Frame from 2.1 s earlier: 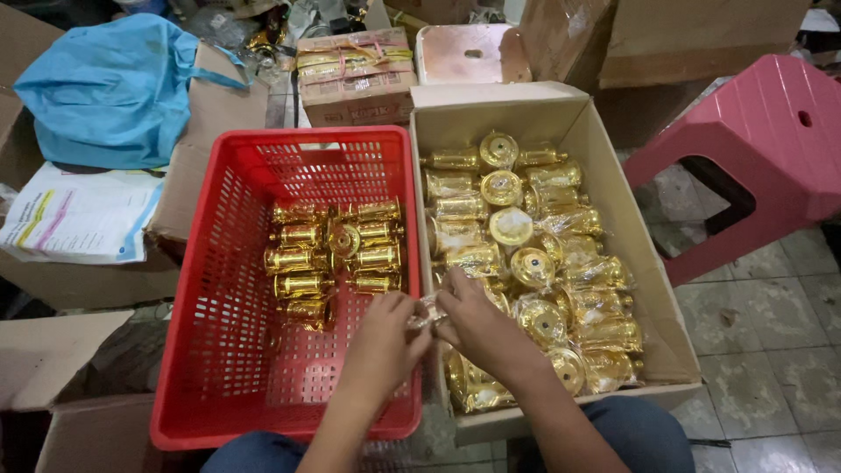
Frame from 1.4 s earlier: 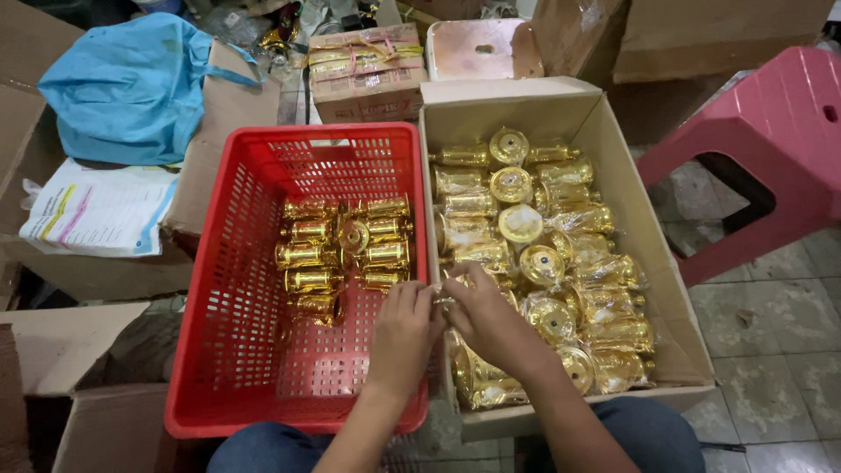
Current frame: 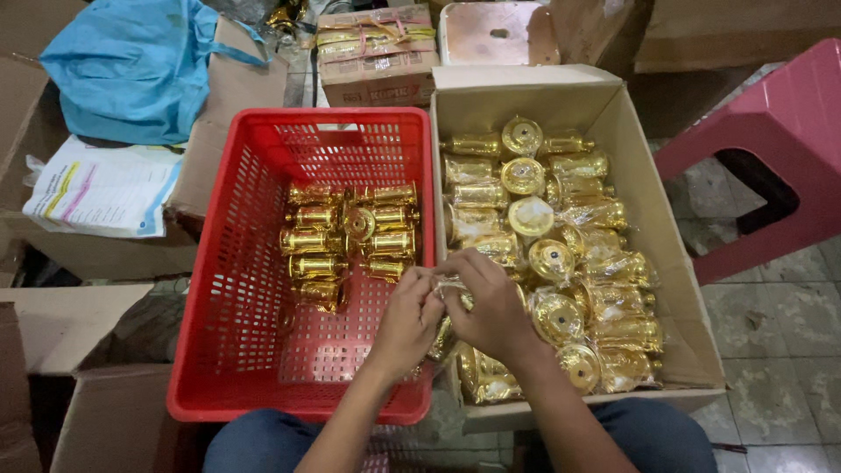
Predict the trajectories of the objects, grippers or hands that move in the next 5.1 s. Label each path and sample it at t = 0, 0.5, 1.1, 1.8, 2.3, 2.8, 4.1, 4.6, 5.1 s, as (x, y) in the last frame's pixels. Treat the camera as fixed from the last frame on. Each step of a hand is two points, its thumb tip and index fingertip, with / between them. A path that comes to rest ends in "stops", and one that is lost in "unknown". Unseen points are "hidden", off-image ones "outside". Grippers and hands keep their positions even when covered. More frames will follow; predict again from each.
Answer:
gold trophy cup wrapped in clear plastic: (447, 323) (446, 305) (445, 311) (413, 372) (397, 379) (409, 364) (408, 334) (433, 358) (424, 353)
left hand: (439, 297)/(450, 305) (434, 282)/(434, 270) (425, 286)/(440, 291) (384, 349)/(387, 326) (368, 367)/(369, 335) (380, 357)/(378, 315) (412, 396)/(397, 303) (427, 418)/(410, 325) (407, 363)/(385, 350)
right hand: (443, 288)/(431, 273) (441, 284)/(449, 256) (435, 289)/(445, 261) (395, 353)/(407, 306) (387, 359)/(401, 317) (399, 350)/(411, 305) (458, 389)/(479, 302) (469, 419)/(465, 276) (470, 421)/(420, 301)

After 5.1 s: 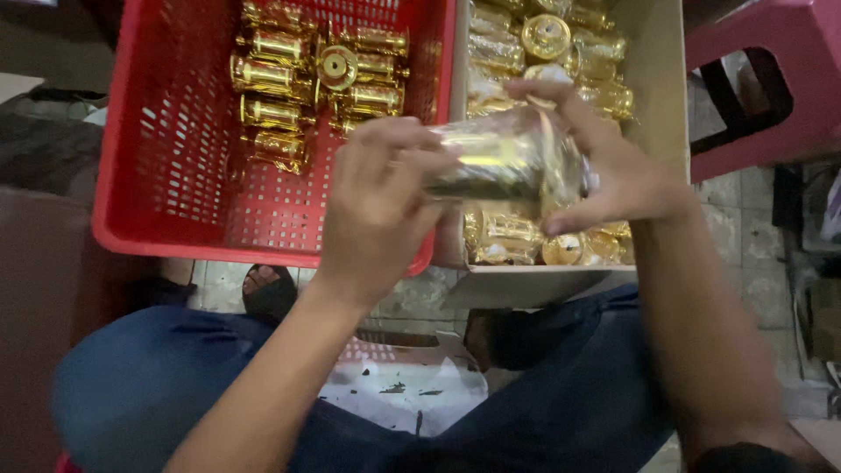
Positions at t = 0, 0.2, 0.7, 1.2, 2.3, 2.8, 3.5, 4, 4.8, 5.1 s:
gold trophy cup wrapped in clear plastic: (499, 164) (502, 140) (522, 168) (507, 170) (500, 188) (504, 180) (501, 183) (489, 187) hidden hidden
left hand: (460, 185)/(452, 154) (475, 180)/(451, 144) (518, 211)/(537, 158) (484, 262)/(488, 240) (478, 253)/(482, 235) (473, 256)/(478, 237) (475, 250)/(487, 206) (479, 254)/(484, 213) (364, 200)/(371, 190) (341, 225)/(319, 187)
right hand: (549, 240)/(510, 94) (634, 178)/(563, 91) (539, 202)/(538, 159) (514, 206)/(530, 177) (521, 206)/(512, 171) (529, 195)/(518, 166) (528, 202)/(505, 175) (522, 226)/(498, 175) (755, 363)/(772, 328) (752, 313)/(769, 302)

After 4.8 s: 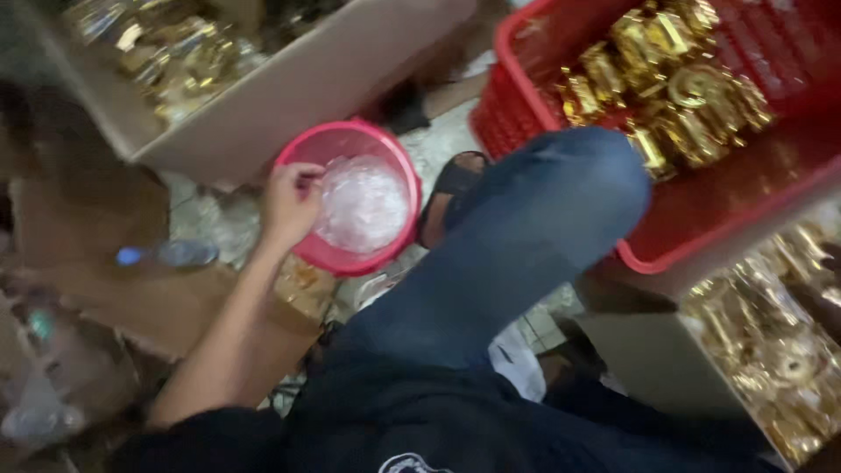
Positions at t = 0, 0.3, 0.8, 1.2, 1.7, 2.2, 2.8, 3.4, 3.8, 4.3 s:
gold trophy cup wrapped in clear plastic: hidden hidden (436, 150) (443, 149) (447, 153) (445, 161) (437, 158) (447, 149) (453, 143) (453, 143)
clear plastic bag: hidden hidden hidden (216, 416) (145, 415) (64, 390) (57, 402) (290, 244) (372, 82) (364, 68)
left hand: (316, 186)/(321, 175) (315, 217)/(287, 182) (247, 455)/(209, 449) (231, 440)/(213, 439) (120, 453)/(111, 445) (46, 442)/(5, 437) (46, 454)/(8, 446) (209, 266)/(183, 218) (288, 81)/(269, 21) (266, 80)/(252, 22)
right hand: (762, 284)/(777, 242) (748, 230)/(768, 214) (449, 165)/(435, 123) (448, 174)/(446, 133) (457, 168)/(438, 134) (459, 179)/(432, 134) (455, 163)/(427, 136) (434, 199)/(373, 56) (454, 58)/(457, 37) (455, 96)/(457, 69)

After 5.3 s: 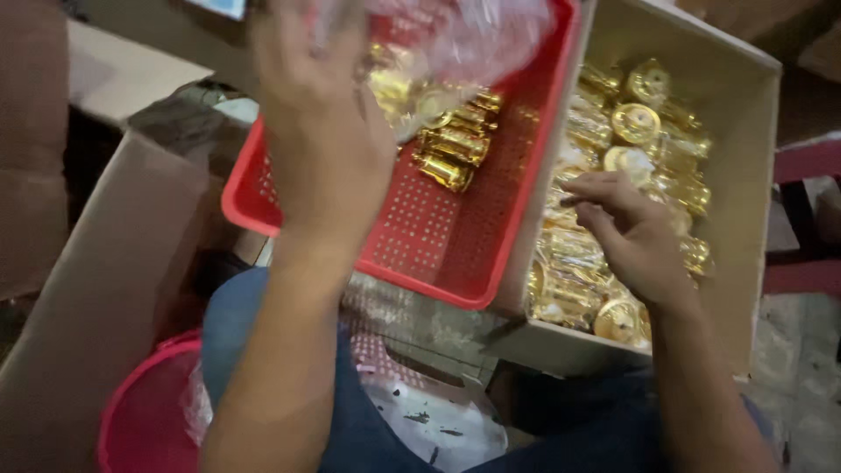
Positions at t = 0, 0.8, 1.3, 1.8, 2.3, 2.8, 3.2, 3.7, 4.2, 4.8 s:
gold trophy cup with handles: (362, 164) (362, 164) (362, 164) (429, 154) (510, 171) (459, 198) (473, 212) (486, 212) (499, 220) (628, 199)
round gold trophy lid: hidden (247, 100) (286, 138) (467, 189) (617, 248) (660, 215) (628, 204) (633, 203) (622, 217) (760, 187)
clear plastic bag: (453, 46) (563, 223) (598, 242) outside (605, 93) (535, 91) (553, 93) (548, 92) (587, 87) (522, 96)
left hand: (348, 87)/outside (176, 84)/outside (201, 114)/(148, 49) (375, 94)/(337, 27) (584, 145)/(552, 170) (530, 170)/(498, 143) (560, 183)/(513, 136) (548, 195)/(509, 137) (579, 215)/(528, 122) (485, 152)/(488, 106)
right hand: (577, 204)/(558, 187) (323, 176)/(329, 171) (363, 170)/(379, 176) (441, 151)/(457, 167) (625, 207)/(624, 204) (633, 231)/(666, 178) (600, 241)/(629, 161) (600, 236)/(626, 157) (615, 215)/(611, 191) (687, 210)/(764, 157)

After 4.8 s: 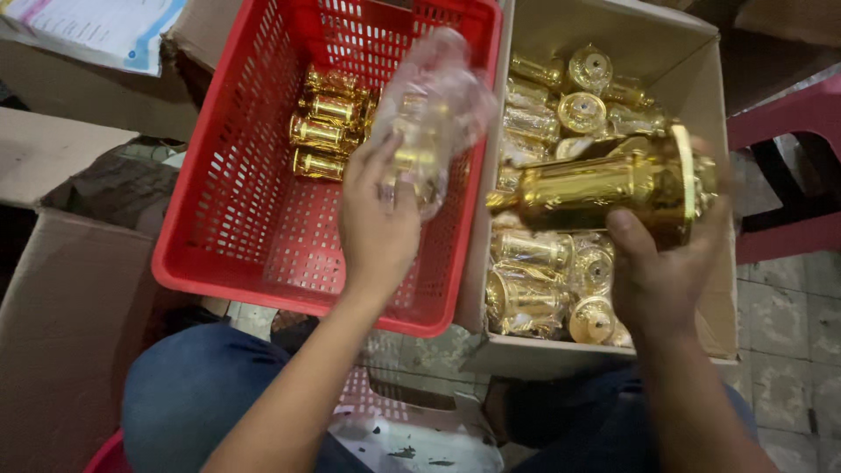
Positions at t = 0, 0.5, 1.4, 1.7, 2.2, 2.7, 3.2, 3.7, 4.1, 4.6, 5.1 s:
gold trophy cup with handles: (598, 191) (514, 240) (466, 220) (467, 217) (471, 211) (450, 223) (451, 223) (493, 208) (500, 234) (490, 248) (466, 260)
round gold trophy lid: (689, 181) (577, 251) (493, 208) (502, 199) (515, 199) (477, 219) (486, 218) (508, 179) (536, 196) (530, 206) (497, 222)
clear plastic bag: (431, 116) (474, 224) (478, 165) (489, 160) (461, 201) (445, 174) (475, 184) (527, 208) (596, 224) (582, 243) (554, 254)
left hand: (404, 180)/(399, 132) (448, 252)/(472, 175) (469, 223)/(480, 158) (462, 224)/(481, 155) (438, 215)/(463, 190) (433, 235)/(445, 216) (462, 261)/(487, 188) (519, 297)/(589, 260) (498, 217)/(463, 165) (515, 239)/(493, 172) (518, 256)/(495, 190)
right hand: (616, 216)/(689, 147) (524, 274)/(611, 224) (482, 228)/(516, 189) (512, 230)/(511, 186) (485, 247)/(544, 182) (472, 261)/(502, 197) (468, 234)/(469, 212) (500, 217)/(569, 149) (523, 249)/(526, 177) (522, 259)/(554, 166) (494, 273)/(570, 164)

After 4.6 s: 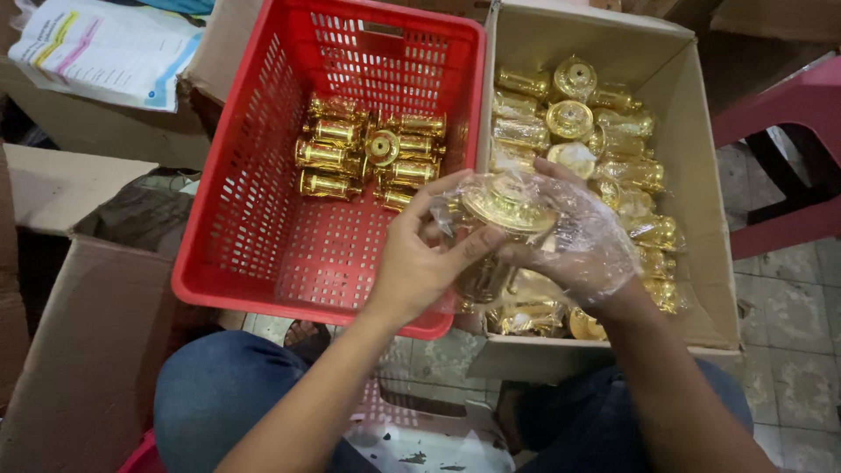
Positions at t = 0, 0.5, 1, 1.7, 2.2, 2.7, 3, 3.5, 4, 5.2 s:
gold trophy cup with handles: (493, 256) (473, 268) (475, 296) (467, 235) (459, 258) (474, 243) (494, 273) (473, 259) (461, 251) (494, 252)
round gold trophy lid: (509, 206) (481, 223) (466, 265) (414, 225) (404, 259) (420, 239) (444, 258) (431, 248) (410, 264) (443, 241)
clear plastic bag: (559, 236) (535, 250) (523, 274) (471, 175) (434, 198) (438, 182) (488, 208) (484, 203) (438, 196) (505, 197)
left hand: (493, 235)/(474, 178) (494, 249)/(477, 194) (486, 315)/(478, 239) (464, 234)/(436, 173) (390, 170)/(397, 149) (479, 263)/(458, 202) (474, 276)/(472, 227) (475, 263)/(462, 213) (369, 169)/(376, 162) (515, 270)/(481, 195)
right hand: (504, 255)/(532, 170) (483, 271)/(549, 167) (485, 297)/(523, 181) (512, 227)/(504, 230) (493, 231)/(487, 241) (497, 222)/(497, 239) (555, 180)/(535, 191) (657, 140)/(620, 146) (489, 242)/(481, 218) (564, 166)/(517, 189)

